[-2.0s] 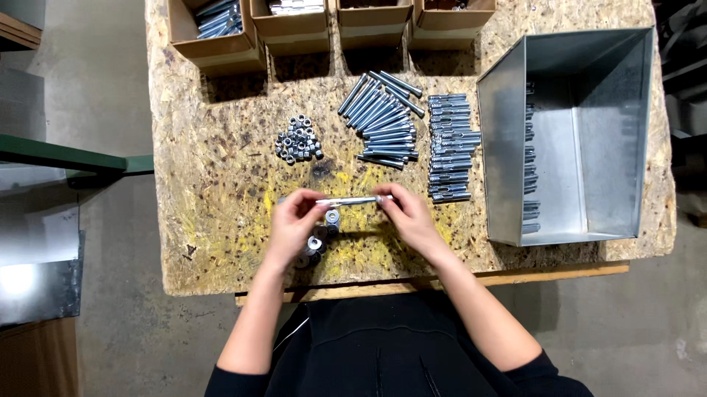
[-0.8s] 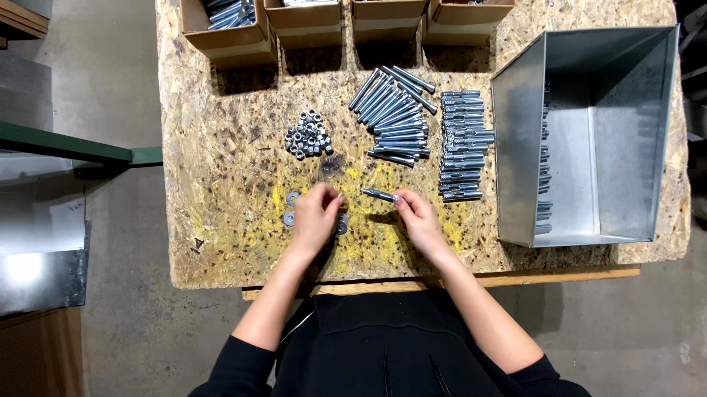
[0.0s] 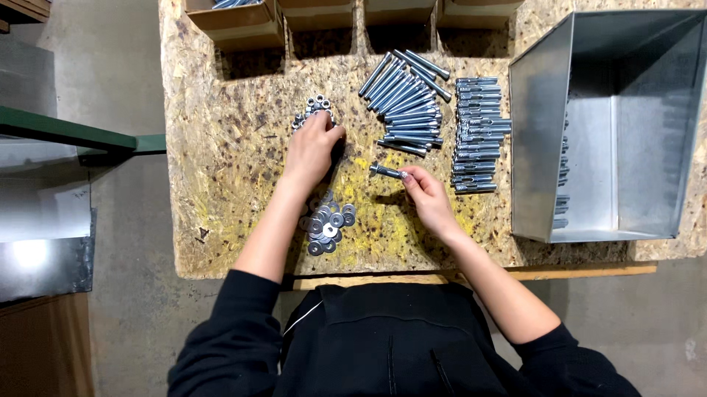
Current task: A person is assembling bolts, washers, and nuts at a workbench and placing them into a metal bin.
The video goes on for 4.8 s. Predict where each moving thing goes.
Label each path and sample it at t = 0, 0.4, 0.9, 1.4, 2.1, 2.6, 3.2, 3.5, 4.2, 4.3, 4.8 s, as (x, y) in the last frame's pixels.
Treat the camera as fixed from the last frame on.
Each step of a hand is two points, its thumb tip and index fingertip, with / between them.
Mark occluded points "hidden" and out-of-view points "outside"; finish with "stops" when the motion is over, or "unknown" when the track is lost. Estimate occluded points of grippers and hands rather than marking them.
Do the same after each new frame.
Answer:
steel sleeve anchor bolt: (388, 172) (394, 164) (400, 194) (409, 207) (446, 214) (468, 212) (516, 213) (551, 209) (610, 215) (617, 207) (613, 192)
small hex nut: hidden (369, 157) (377, 194) (391, 207) (429, 214) (455, 212) (500, 214) (534, 209) (599, 218) (607, 209) (599, 190)
left hand: (334, 138)/(338, 137) (370, 170)/(367, 157) (378, 194)/(377, 197) (390, 207)/(395, 195) (431, 215)/(431, 204) (459, 218)/(462, 196) (498, 217)/(502, 204) (534, 210)/(529, 206) (605, 219)/(597, 210) (613, 208)/(600, 195) (603, 194)/(584, 202)
right hand: (407, 173)/(396, 171) (414, 169)/(403, 165) (422, 196)/(411, 189) (427, 208)/(415, 203) (464, 213)/(451, 211) (486, 209)/(471, 207) (535, 210)/(519, 207) (571, 207)/(553, 205) (625, 211)/(605, 209) (630, 203)/(612, 201) (626, 193)/(608, 196)

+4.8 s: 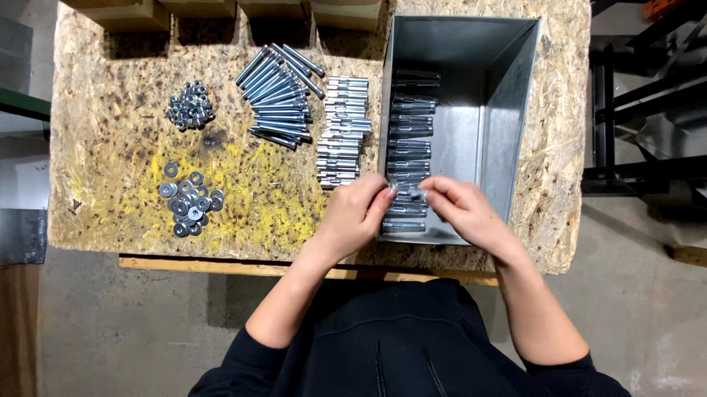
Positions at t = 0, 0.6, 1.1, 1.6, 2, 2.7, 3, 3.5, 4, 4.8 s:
steel sleeve anchor bolt: (411, 192) (418, 123) (406, 101) (406, 103) (407, 107) (406, 127) (405, 130) (405, 128) (408, 119) (409, 105)
left hand: (393, 192)/(384, 200) (340, 183)/(343, 196) (328, 177)/(331, 195) (325, 176)/(328, 194) (321, 180)/(325, 199) (318, 182)/(324, 202) stops
right hand: (427, 195)/(413, 196) (420, 145)/(425, 140) (408, 123)/(420, 108) (405, 120)/(416, 100) (406, 121)/(420, 104) (411, 134)/(414, 132) (410, 132)/(413, 131) (409, 130)/(412, 127) (411, 130)/(415, 113) (413, 104)/(411, 97)

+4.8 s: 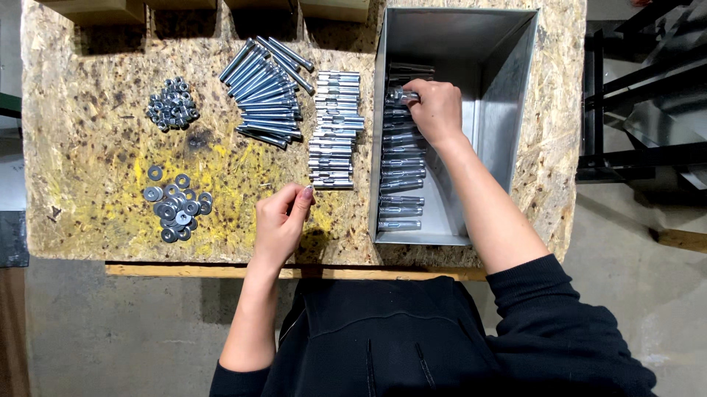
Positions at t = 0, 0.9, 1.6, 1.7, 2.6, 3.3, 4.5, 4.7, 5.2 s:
steel sleeve anchor bolt: (403, 97) (404, 133) (403, 146) (402, 148) (402, 143) (399, 171) (399, 181) stops
left hand: (308, 188)/(315, 207) (325, 186)/(329, 206) (322, 191)/(328, 210) (322, 191)/(328, 209) (316, 192)/(321, 209) stops
right hand: (408, 97)/(406, 89) (402, 139)/(403, 131) (406, 155)/(404, 142) (407, 154)/(404, 141) (403, 156)/(403, 141) (407, 179)/(404, 169) (408, 191)/(407, 179) (410, 191)/(411, 180) (414, 187)/(413, 172)

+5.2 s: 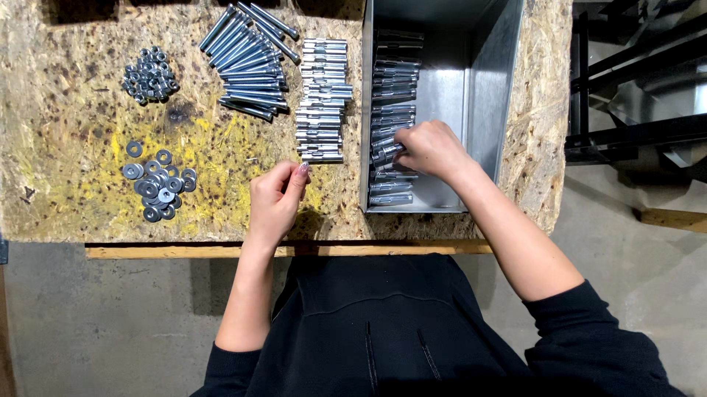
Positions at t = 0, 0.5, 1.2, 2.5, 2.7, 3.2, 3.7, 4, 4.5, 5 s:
steel sleeve anchor bolt: (391, 152) (390, 169) (388, 167) (383, 196) (382, 196) (384, 187) (385, 180) (386, 175) (384, 171) (382, 180)
left hand: (304, 165)/(309, 184) (303, 166)/(308, 187) (301, 167)/(305, 187) (300, 168)/(305, 188) (301, 168)/(306, 187) (304, 166)/(308, 185) (310, 159)/(314, 176) stops
right hand: (405, 162)/(403, 147) (401, 186)/(402, 173) (396, 177)/(399, 166) (393, 198)/(401, 192) (393, 203)/(401, 192) (393, 200)/(399, 183) (393, 201)/(402, 186) (392, 203)/(403, 184) (394, 192)/(396, 190) (387, 199)/(390, 199)

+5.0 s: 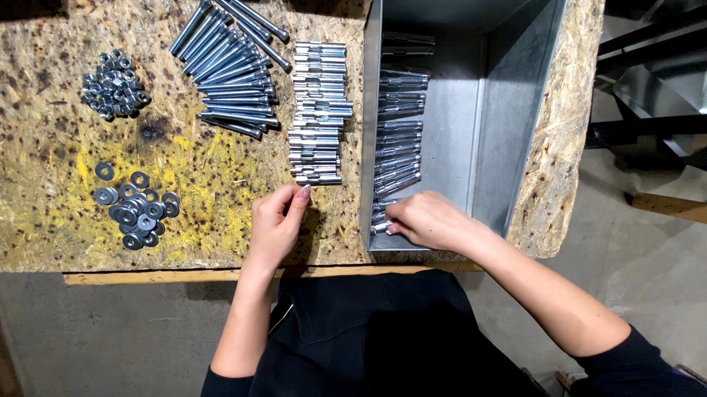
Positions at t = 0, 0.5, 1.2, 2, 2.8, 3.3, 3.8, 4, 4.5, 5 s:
steel sleeve anchor bolt: (386, 225) (385, 208) (392, 174) (439, 45) hidden hidden (459, 42) stops
left hand: (305, 189)/(310, 207) (303, 191)/(308, 209) (301, 192)/(306, 211) (295, 200)/(297, 217) (294, 200)/(297, 212) (292, 199)/(292, 217) (288, 201)/(293, 216) (280, 205)/(285, 207) (184, 232)/(194, 236) (244, 202)/(246, 198)
right hand: (389, 229)/(392, 227) (390, 210)/(392, 202) (398, 178)/(402, 171) (459, 54)/(456, 50) (449, 55)/(452, 53) (462, 61)/(455, 63) (439, 184)/(434, 184) (427, 216)/(420, 217) (448, 70)/(450, 49) (318, 203)/(306, 201)

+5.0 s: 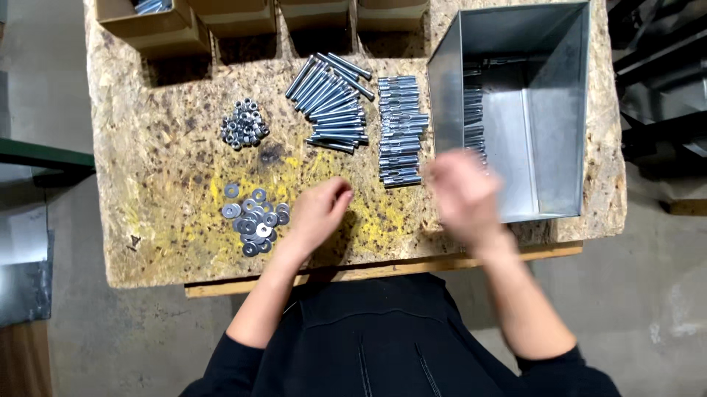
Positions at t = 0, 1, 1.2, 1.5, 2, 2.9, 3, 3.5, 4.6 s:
slotted metal anchor sleeve: hidden (317, 176) (305, 168) (291, 169) (286, 164) (314, 178) (310, 170) (328, 176) (324, 160)
long steel bolt: hidden hidden hidden hidden (341, 134) (330, 174) (320, 166) (333, 174) (329, 160)
flat steel washer: (231, 191) (231, 191) (231, 191) (231, 191) (231, 191) (231, 191) (231, 191) (232, 189) (299, 156)
left hand: (352, 197)/(352, 195) (320, 185)/(322, 170) (304, 180)/(301, 171) (288, 178)/(285, 163) (281, 172)/(282, 159) (314, 182)/(314, 169) (306, 176)/(305, 163) (240, 194)/(220, 190) (296, 160)/(298, 158)
right hand: (433, 175)/(425, 173) (323, 177)/(321, 168) (320, 154)/(323, 140) (344, 144)/(348, 135) (346, 145)/(346, 139) (326, 185)/(317, 161) (327, 177)/(320, 159) (347, 172)/(339, 167) (346, 164)/(338, 155)

